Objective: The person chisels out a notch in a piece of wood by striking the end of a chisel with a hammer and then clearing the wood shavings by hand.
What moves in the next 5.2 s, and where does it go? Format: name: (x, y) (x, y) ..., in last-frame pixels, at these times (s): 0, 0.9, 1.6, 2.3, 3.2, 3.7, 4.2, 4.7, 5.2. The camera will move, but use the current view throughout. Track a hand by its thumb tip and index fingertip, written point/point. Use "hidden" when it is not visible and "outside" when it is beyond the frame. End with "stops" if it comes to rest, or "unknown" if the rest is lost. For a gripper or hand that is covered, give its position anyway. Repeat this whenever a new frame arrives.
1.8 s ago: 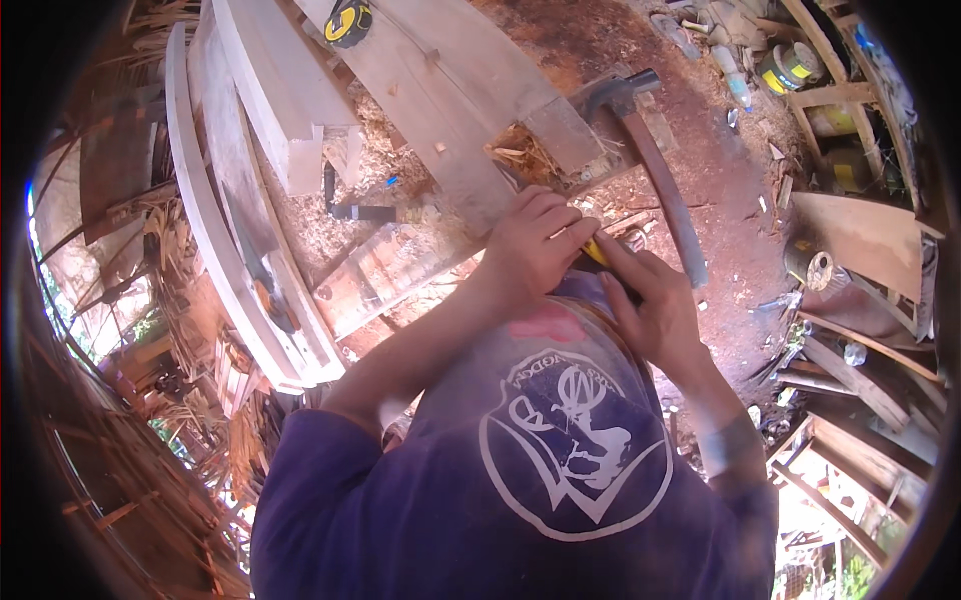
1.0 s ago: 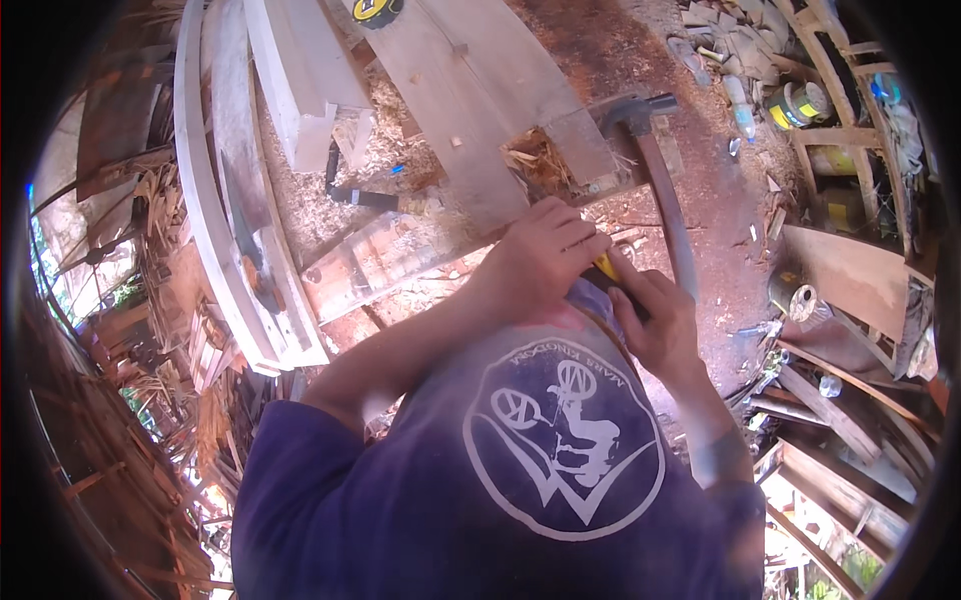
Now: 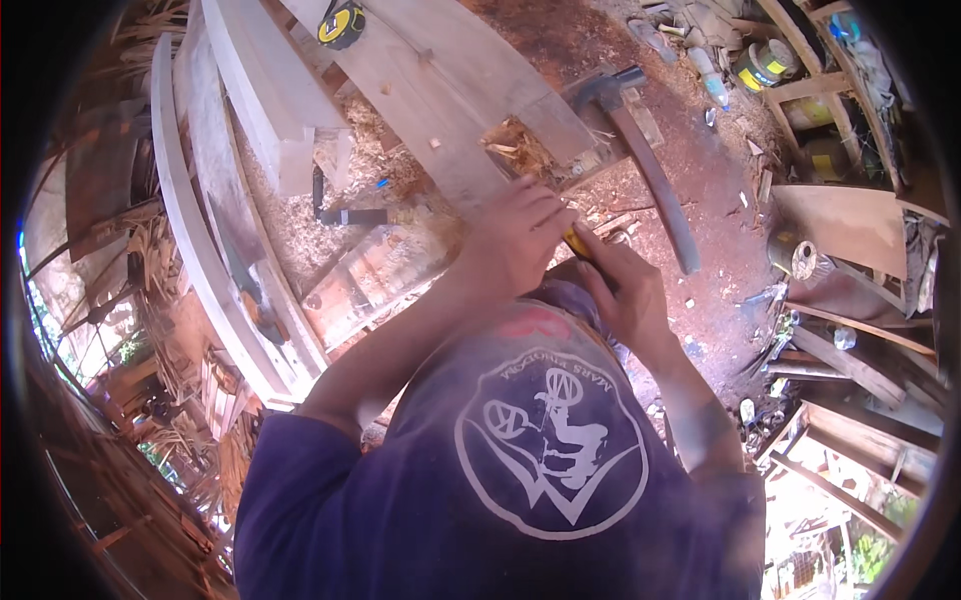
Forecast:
chisel with yellow and black handle: (574, 240) (562, 246) (554, 244) (538, 235) (544, 221) (590, 256) (578, 247) (550, 226) (559, 242)
left hand: (559, 242)/(574, 214) (549, 246)/(572, 220) (544, 257)/(559, 222) (499, 215)/(526, 194) (452, 128)/(462, 118) (481, 136)/(477, 125) (394, 157)/(391, 149) (387, 232)/(384, 215) (430, 203)/(435, 193)
right hand: (587, 271)/(583, 230) (575, 267)/(575, 231) (571, 286)/(571, 243) (556, 274)/(558, 233) (561, 262)/(559, 224) (600, 302)/(605, 267) (594, 294)/(597, 259) (570, 272)/(569, 237) (569, 274)/(569, 237)

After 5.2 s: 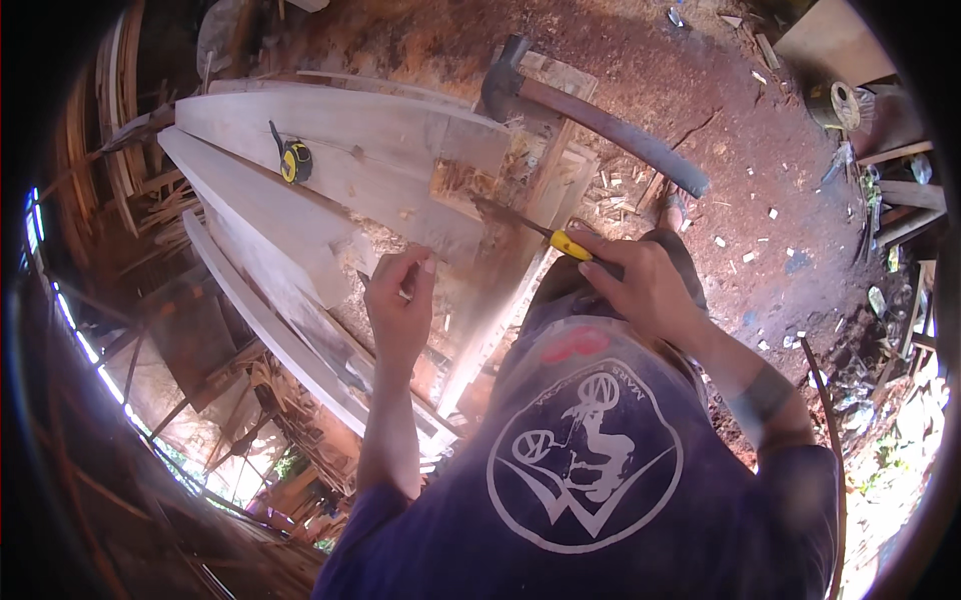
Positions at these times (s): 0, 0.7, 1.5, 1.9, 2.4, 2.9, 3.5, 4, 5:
chisel with yellow and black handle: (556, 237) (534, 226) (417, 162) (390, 157) (391, 166) (392, 165) (392, 172) (345, 202) (359, 197)
claw hammer with wooden handle: (593, 120) (593, 120) (593, 120) (588, 108) (638, 98) (403, 56) (369, 119) (266, 195) (315, 215)
left hand: (428, 264)/(427, 253) (453, 265)/(446, 247) (454, 186)/(449, 159) (427, 172)/(410, 149) (441, 184)/(419, 189) (437, 150)/(420, 183) (435, 158)/(437, 179) (420, 169)/(421, 174) (421, 168)/(421, 176)
right hand: (580, 262)/(564, 227) (564, 253)/(547, 219) (521, 125)/(520, 89) (633, 161)/(652, 122) (667, 189)/(677, 148) (424, 123)/(447, 38) (442, 175)/(428, 98) (387, 211)/(379, 159) (382, 215)/(361, 190)

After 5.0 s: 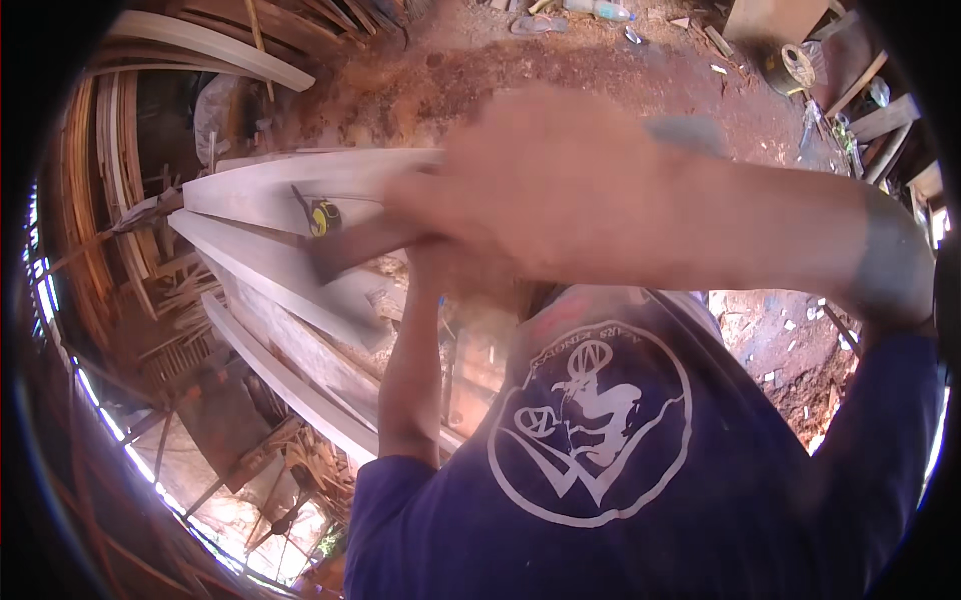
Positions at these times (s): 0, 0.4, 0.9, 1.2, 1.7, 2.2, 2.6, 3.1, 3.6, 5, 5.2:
chisel with yellow and black handle: (395, 241) (400, 239) (403, 239) (406, 239) (410, 238) (410, 228) (409, 220) (415, 211) (420, 204) (416, 223) (420, 228)
claw hammer with wooden handle: (375, 235) (384, 222) (304, 209) (256, 220) (410, 212) (319, 221) (423, 126) (292, 137) (411, 175) (702, 167) (689, 163)
left hand: (448, 207)/(449, 216) (447, 208)/(448, 218) (449, 209)/(449, 220) (447, 208)/(447, 220) (449, 206)/(449, 219) (446, 202)/(446, 217) (449, 194)/(445, 209) (442, 184)/(436, 201) (453, 189)/(443, 185) (444, 217)/(431, 208) (445, 220)/(433, 214)
right hand: (453, 207)/(426, 197) (433, 213)/(418, 200) (394, 203)/(387, 176) (398, 215)/(398, 191) (450, 210)/(436, 189) (400, 234)/(404, 183) (433, 161)/(480, 121) (410, 173)/(409, 131) (453, 167)/(447, 141) (695, 188)/(705, 197) (684, 181)/(696, 185)

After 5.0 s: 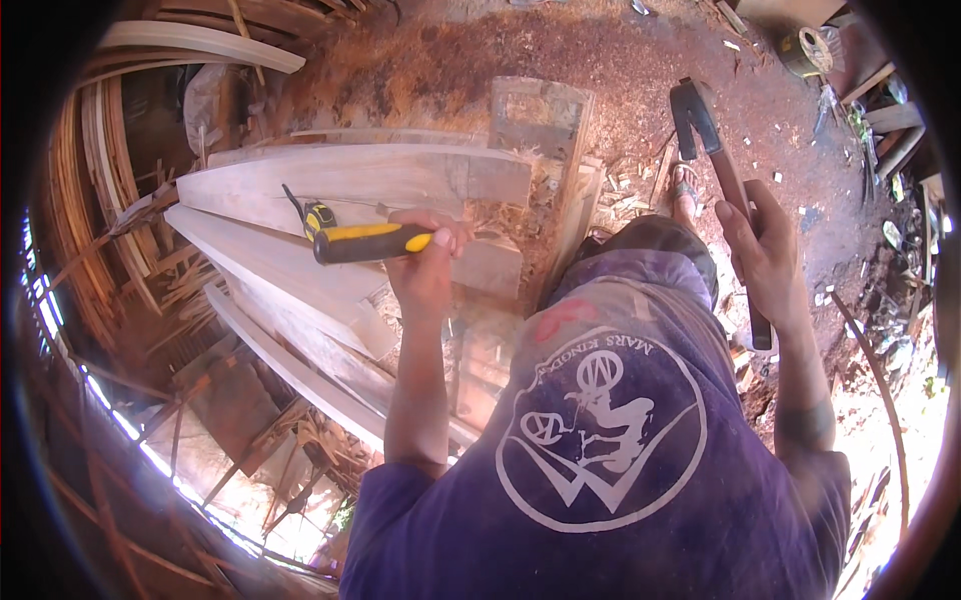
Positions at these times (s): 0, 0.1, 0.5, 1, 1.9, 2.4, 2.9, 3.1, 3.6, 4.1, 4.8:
chisel with yellow and black handle: (413, 238) (418, 243) (410, 255) (375, 273) hidden hidden hidden hidden hidden (447, 181) (399, 250)
claw hammer with wooden handle: (727, 180) (714, 178) (454, 145) (308, 195) (408, 273) (317, 308) (390, 276) (399, 279) (331, 280) (619, 107) (736, 168)
left hand: (443, 231)/(429, 222) (445, 232)/(431, 226) (435, 231)/(427, 229) (452, 230)/(418, 216) (458, 235)/(428, 228) (459, 233)/(431, 227) (461, 230)/(434, 223) (459, 229)/(433, 222) (458, 229)/(435, 221) (481, 171)/(477, 185) (401, 207)/(407, 234)
right hand: (718, 203)/(726, 208) (707, 198)/(718, 198) (544, 205)/(542, 120) (410, 268)/(399, 186) (467, 279)/(443, 259) (457, 292)/(429, 270) (477, 291)/(444, 272) (466, 289)/(445, 264) (450, 300)/(450, 244) (642, 170)/(651, 146) (726, 179)/(724, 194)

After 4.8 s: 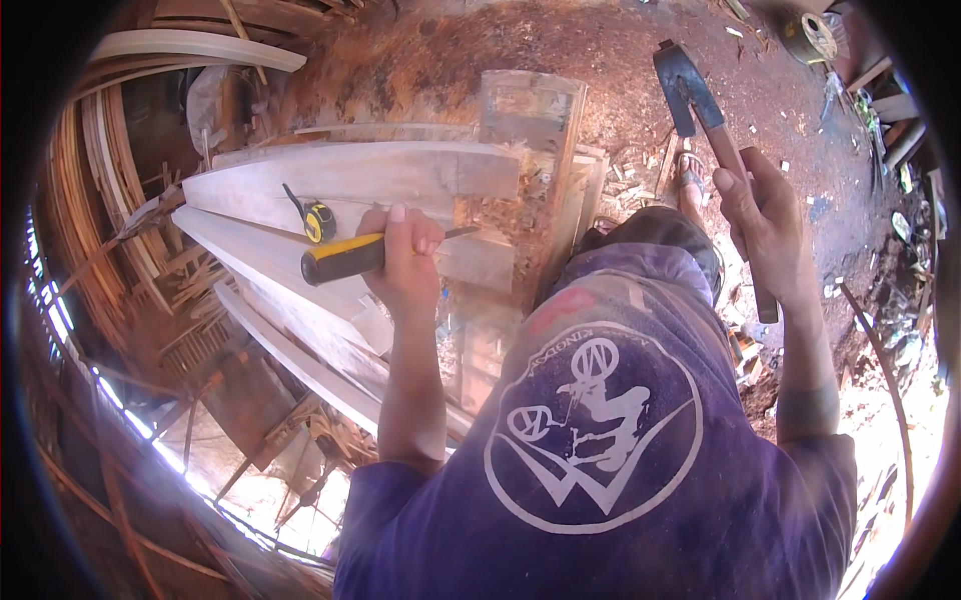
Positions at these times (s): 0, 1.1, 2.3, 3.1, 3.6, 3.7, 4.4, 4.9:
chisel with yellow and black handle: (390, 249) (377, 260) (419, 394) (474, 375) (630, 244) (626, 233) (609, 243) (618, 226)
claw hammer with wooden handle: (727, 157) (728, 147) (484, 355) stops
wide notched wooden plank: (375, 195) (375, 195) (374, 211) (396, 208) stops
left hand: (391, 207)/(398, 233) (335, 242)/(351, 263) (427, 372)/(429, 385) (498, 368)/(481, 365) (591, 289)/(586, 278) (604, 252)/(613, 252) (581, 231)/(606, 214) (585, 216)/(611, 191)
right hand: (721, 169)/(721, 184) (699, 160)/(716, 173) (518, 199)/(528, 211) (636, 250)/(640, 227) (664, 279)/(664, 244) (669, 262)/(661, 236) (663, 278)/(641, 232) (667, 268)/(632, 216)

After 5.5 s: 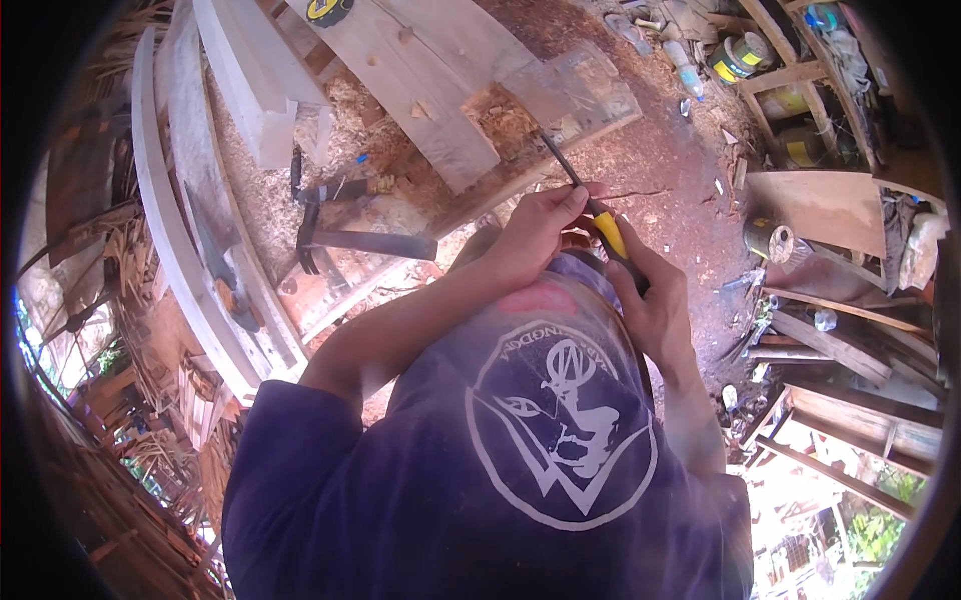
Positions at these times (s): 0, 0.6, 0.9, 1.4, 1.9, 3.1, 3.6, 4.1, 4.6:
chisel with yellow and black handle: (598, 214) (581, 206) (563, 192) (567, 193) (560, 189) (561, 175) (570, 181) (560, 188) (554, 180)
left hand: (581, 186)/(605, 189) (566, 178)/(589, 184) (556, 171)/(582, 177) (553, 170)/(582, 183) (559, 164)/(575, 179) (540, 152)/(563, 171) (550, 152)/(575, 172) (548, 167)/(570, 192) (539, 152)/(565, 177)
right hand: (619, 268)/(621, 216) (594, 261)/(599, 210) (583, 253)/(589, 196) (580, 252)/(588, 193) (575, 243)/(578, 193) (574, 229)/(573, 188) (591, 226)/(586, 185) (570, 247)/(572, 201) (571, 234)/(570, 190)

